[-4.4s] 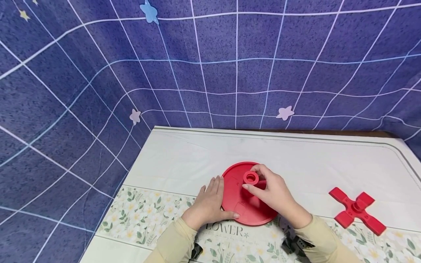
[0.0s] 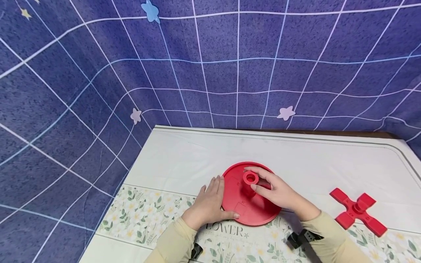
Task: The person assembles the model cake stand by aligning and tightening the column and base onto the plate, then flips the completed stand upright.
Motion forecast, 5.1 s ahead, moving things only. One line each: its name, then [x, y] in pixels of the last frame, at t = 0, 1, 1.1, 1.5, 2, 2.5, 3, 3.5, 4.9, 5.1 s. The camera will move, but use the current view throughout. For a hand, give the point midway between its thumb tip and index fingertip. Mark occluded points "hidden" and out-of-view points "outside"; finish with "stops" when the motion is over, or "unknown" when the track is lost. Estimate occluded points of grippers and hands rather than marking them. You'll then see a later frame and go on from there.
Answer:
red cross-shaped base: [357, 210] [357, 210] [357, 210] [357, 210] [357, 210] [357, 208] [352, 196] [321, 185] [250, 173] [250, 174]
right hand: [244, 178] [244, 179] [244, 179] [275, 185] [361, 202] [367, 225] [366, 206] [324, 175] [232, 178] [230, 182]

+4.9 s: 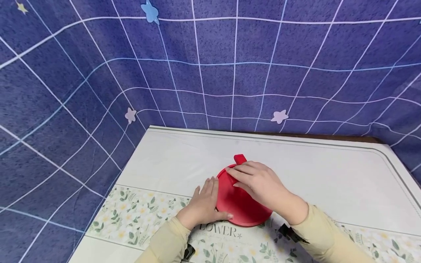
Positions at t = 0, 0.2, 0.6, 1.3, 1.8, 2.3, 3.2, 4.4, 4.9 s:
right hand: [226, 179] [225, 183] [228, 180] [258, 170] [261, 180] [255, 187] [242, 192] [262, 184] [251, 196]

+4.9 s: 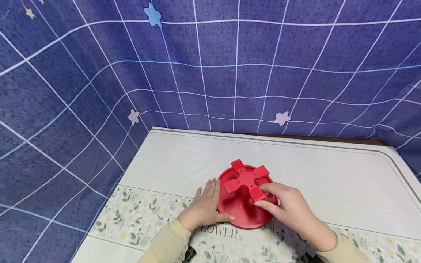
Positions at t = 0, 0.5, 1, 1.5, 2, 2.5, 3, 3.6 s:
right hand: [253, 198] [248, 194] [264, 174] [263, 182] [257, 194] [250, 199] [249, 200] [252, 196]

